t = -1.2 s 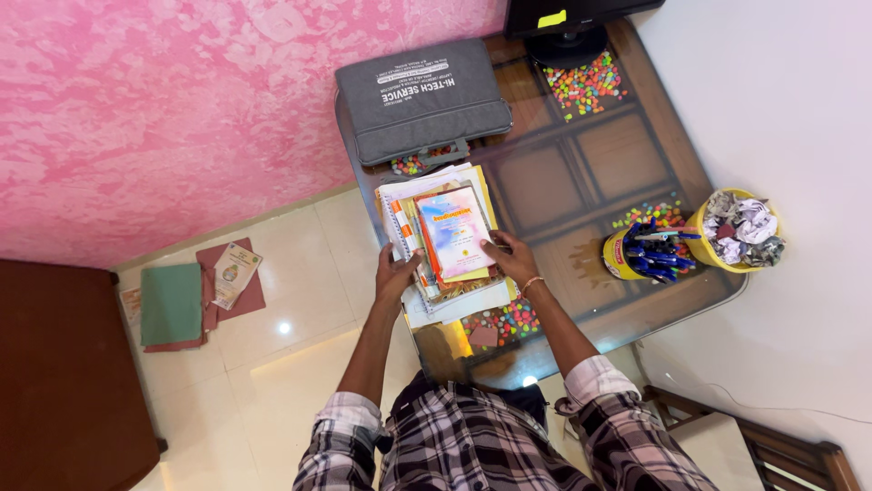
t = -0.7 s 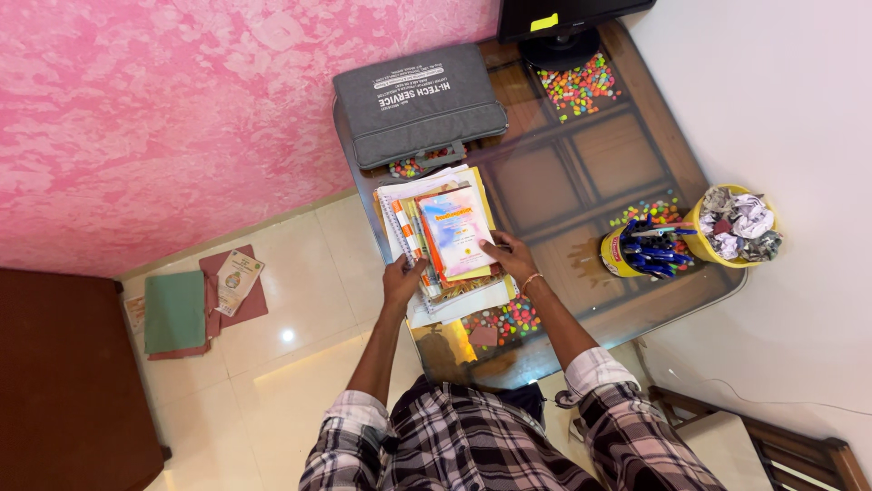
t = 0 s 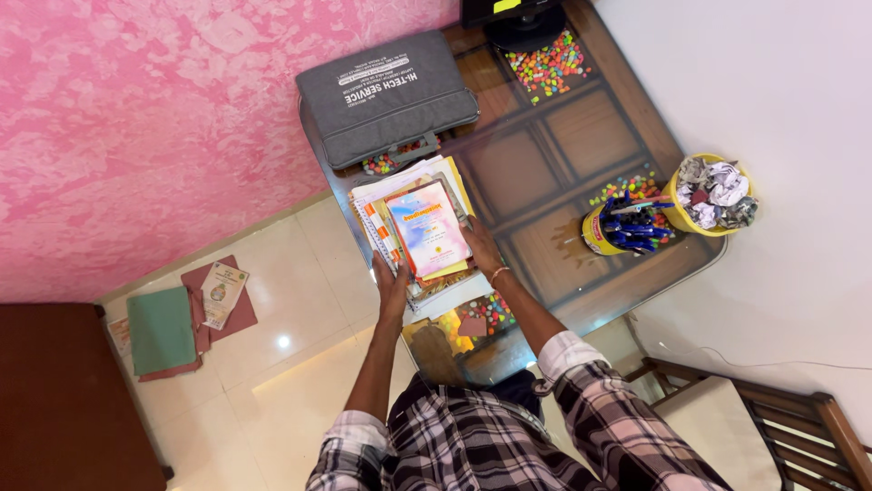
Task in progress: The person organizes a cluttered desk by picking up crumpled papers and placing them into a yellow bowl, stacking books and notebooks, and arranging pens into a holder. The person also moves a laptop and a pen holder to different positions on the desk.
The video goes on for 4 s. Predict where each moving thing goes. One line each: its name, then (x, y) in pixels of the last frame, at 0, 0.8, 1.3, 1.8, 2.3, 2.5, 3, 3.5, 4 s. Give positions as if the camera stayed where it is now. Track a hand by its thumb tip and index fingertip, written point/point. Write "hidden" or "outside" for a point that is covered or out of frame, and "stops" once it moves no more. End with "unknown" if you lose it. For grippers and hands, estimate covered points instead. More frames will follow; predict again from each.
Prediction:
yellow pen holder with blue pens: (619, 228) (619, 228) (615, 226) (565, 288) (522, 318) (489, 328) (475, 332) (468, 344) (469, 346)
left hand: (405, 258)/(375, 250) (479, 282)/(472, 262) (592, 265)/(580, 215) (547, 331)/(534, 279) (502, 362)/(489, 313) (470, 362)/(455, 316) (457, 369)/(440, 329) (458, 376)/(436, 335) (448, 378)/(430, 344)
right hand: (458, 224)/(468, 214) (593, 274)/(623, 255) (622, 250)/(631, 228) (572, 331)/(586, 290) (532, 354)/(546, 317) (505, 367)/(515, 331) (491, 357)/(506, 313) (495, 366)/(498, 320) (505, 359)/(504, 317)

